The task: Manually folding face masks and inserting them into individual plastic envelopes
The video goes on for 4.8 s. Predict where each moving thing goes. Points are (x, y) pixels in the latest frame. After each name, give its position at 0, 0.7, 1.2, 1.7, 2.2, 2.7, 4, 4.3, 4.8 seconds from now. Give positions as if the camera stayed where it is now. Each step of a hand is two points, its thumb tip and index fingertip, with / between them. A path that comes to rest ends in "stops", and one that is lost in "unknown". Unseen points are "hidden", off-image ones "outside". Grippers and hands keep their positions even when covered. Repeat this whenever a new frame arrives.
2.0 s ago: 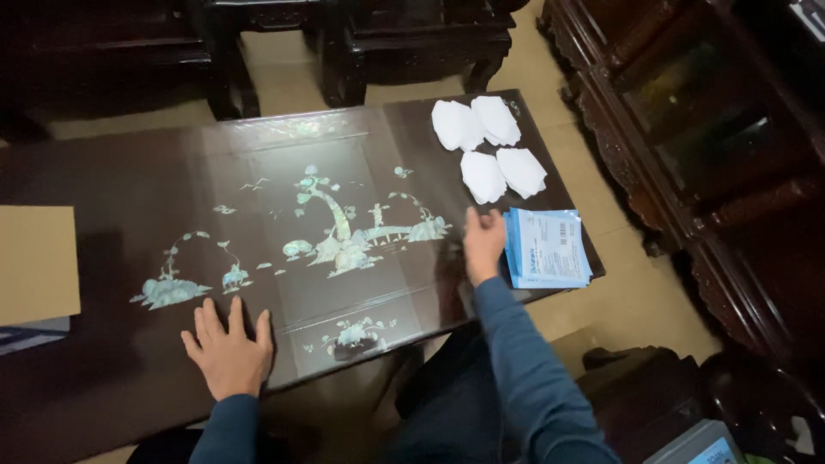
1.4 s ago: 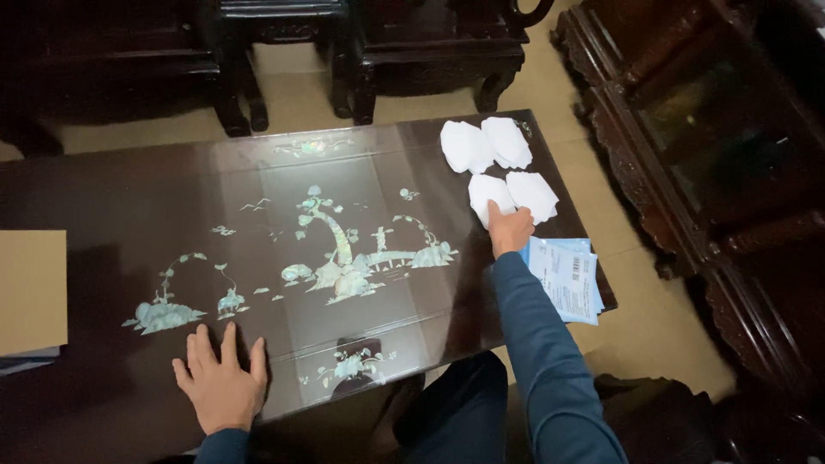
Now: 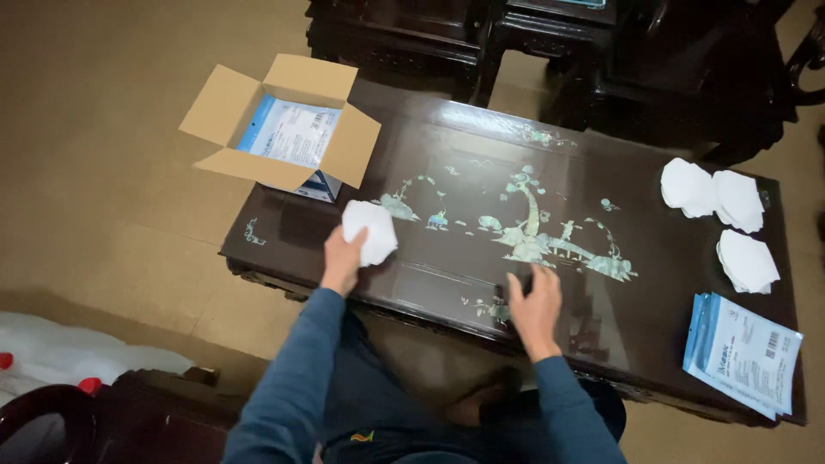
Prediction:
stack of white face masks: (370, 232) (357, 222) stops
white face mask: hidden hidden hidden hidden hidden hidden (412, 227) (467, 241) (481, 232)
left hand: (368, 229)/(360, 226) (353, 223)/(330, 218) (345, 227)/(326, 225) (346, 222)/(331, 231) (348, 223)/(331, 229) (347, 221)/(332, 230) (403, 236)/(393, 234) (462, 228)/(458, 224) (470, 246)/(466, 240)
right hand: (508, 276)/(530, 265) (529, 282)/(553, 273) (526, 280)/(552, 271) (529, 281)/(552, 271) (530, 280)/(554, 273) (528, 279)/(553, 272) (520, 257)/(542, 241) (482, 254)/(480, 241) (483, 246)/(485, 246)

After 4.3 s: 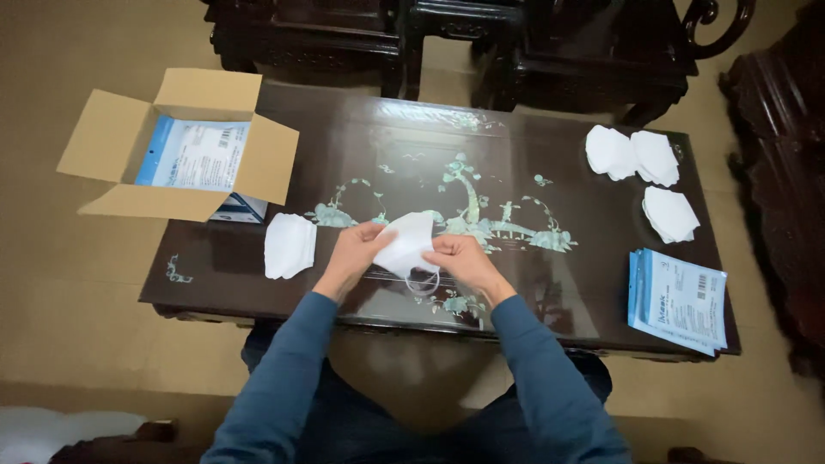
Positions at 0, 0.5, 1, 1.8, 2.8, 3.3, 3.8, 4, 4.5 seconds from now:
white face mask: (407, 245) (424, 230) (419, 267) (377, 252) (377, 256) (379, 255) (423, 272) stops
blue and white plastic envelope: (682, 299) (682, 299) (682, 299) (682, 299) (594, 205) (460, 241) stops
left hand: (398, 233)/(395, 230) (415, 246)/(411, 240) (405, 257)/(411, 250) (380, 244)/(370, 241) (378, 248)/(369, 244) (380, 246)/(376, 247) (423, 257)/(419, 259) stops
right hand: (424, 255)/(421, 242) (428, 244)/(430, 243) (432, 252)/(434, 246) (566, 259)/(575, 257) (583, 257)/(580, 245) (442, 275)/(452, 262) (449, 275)/(451, 262) (447, 276)/(451, 263) (453, 277)/(454, 270)

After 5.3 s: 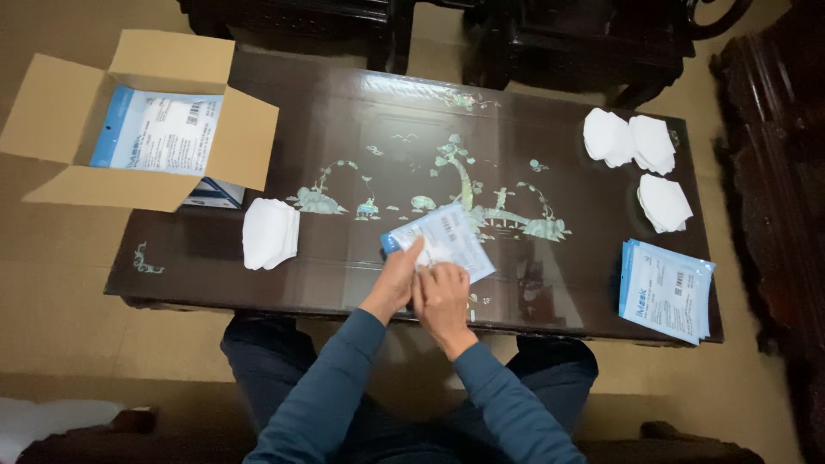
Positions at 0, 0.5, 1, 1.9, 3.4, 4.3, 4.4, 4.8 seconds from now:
blue and white plastic envelope: (441, 246) (441, 256) (444, 245) (563, 252) stops
white face mask: hidden hidden hidden hidden (265, 227) (425, 229) stops
left hand: (432, 233)/(434, 244) (441, 253)/(428, 252) (437, 250)/(418, 246) (387, 256)/(374, 233) (265, 234)/(260, 236) (414, 242)/(410, 244) (411, 237)/(409, 242) (410, 247)/(413, 242)
right hand: (416, 276)/(419, 272) (461, 263)/(465, 253) (446, 257)/(458, 233) (556, 268)/(563, 253) (445, 266)/(457, 244) (427, 245)/(431, 251) stops

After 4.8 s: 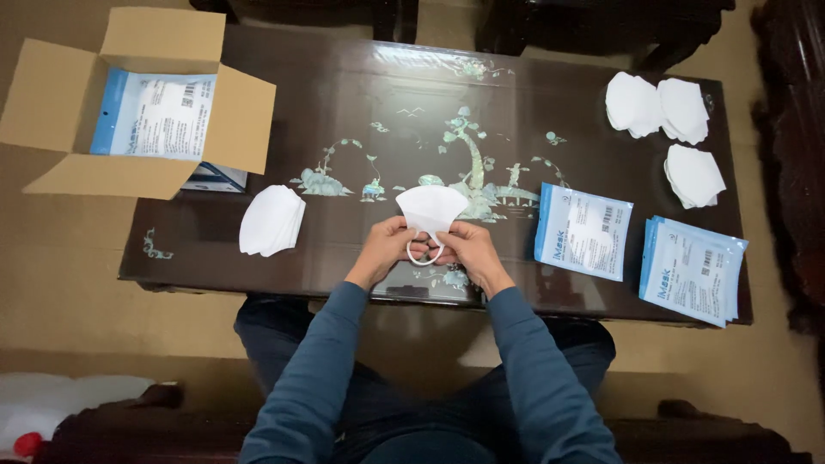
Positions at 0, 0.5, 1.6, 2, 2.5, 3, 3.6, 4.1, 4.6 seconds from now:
blue and white plastic envelope: (584, 232) (584, 232) (583, 233) (584, 234) (530, 222) (492, 225) (472, 246) (463, 253) (460, 253)
white face mask: (432, 210) (420, 248) (407, 244) (408, 246) (439, 261) (443, 263) (437, 247) hidden hidden
left hand: (416, 230)/(420, 224) (413, 238)/(416, 220) (417, 227)/(406, 229) (421, 229)/(410, 232) (451, 242)/(440, 243) (447, 250)/(438, 252) (461, 242)/(455, 243) (446, 254)/(436, 252) (445, 249)/(441, 253)
right hand: (434, 234)/(435, 229) (432, 238)/(439, 230) (553, 231)/(574, 225) (546, 237)/(560, 236) (510, 257)/(510, 257) (471, 260)/(472, 261) (448, 272)/(450, 271) (487, 249)/(492, 242) (477, 257)/(483, 249)

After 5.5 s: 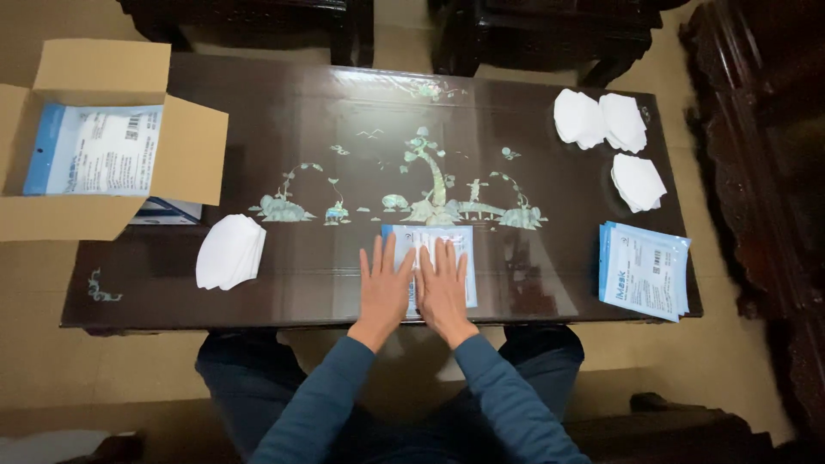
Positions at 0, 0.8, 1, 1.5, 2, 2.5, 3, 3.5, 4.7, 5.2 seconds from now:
blue and white plastic envelope: (429, 269) (544, 247) stops
white face mask: hidden hidden hidden hidden hidden (227, 254) (226, 249) (394, 267) (403, 269) (394, 269)
left hand: (409, 274)/(411, 252) (337, 253)/(323, 232) (336, 253)/(322, 232) (328, 249)/(318, 234) (228, 259)/(198, 249) (222, 261)/(188, 252) (204, 258)/(201, 256) (384, 264)/(376, 262) (393, 269)/(393, 256) (394, 251)/(386, 243)
right hand: (416, 271)/(421, 249) (525, 244)/(531, 221) (438, 263)/(447, 235) (428, 267)/(444, 239) (429, 263)/(443, 238) (429, 262)/(443, 238) (428, 262)/(443, 236) (408, 280)/(404, 260) (425, 239)/(414, 243) (402, 256)/(405, 254)

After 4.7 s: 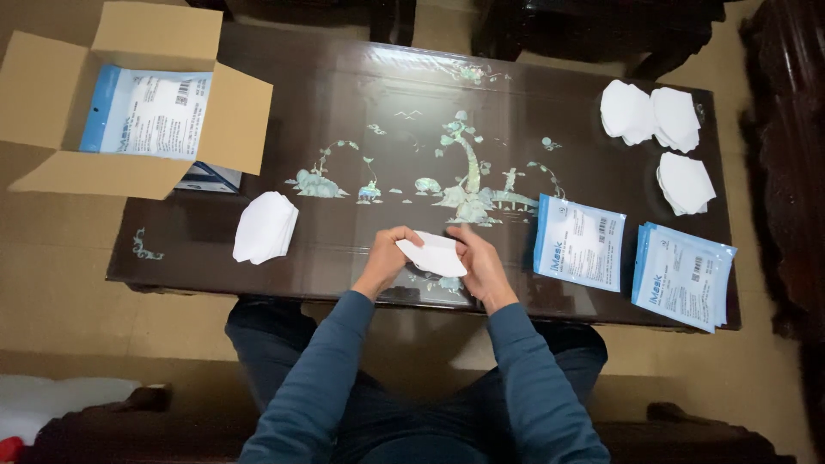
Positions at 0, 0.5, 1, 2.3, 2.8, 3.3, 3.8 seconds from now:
blue and white plastic envelope: (580, 244) (580, 244) (580, 244) (494, 226) (481, 234) (454, 242) (452, 244)
white face mask: (433, 254) (423, 253) (416, 249) (445, 252) (448, 253) hidden hidden
left hand: (422, 253)/(424, 240) (425, 235)/(418, 227) (421, 233)/(412, 232) (444, 239)/(436, 248) (443, 233)/(452, 247) (456, 244)/(454, 243) (442, 241)/(436, 246)
right hand: (459, 226)/(446, 229) (433, 241)/(435, 240) (549, 233)/(553, 228) (474, 249)/(475, 250) (457, 258)/(458, 259) (493, 240)/(520, 224) (469, 250)/(473, 248)

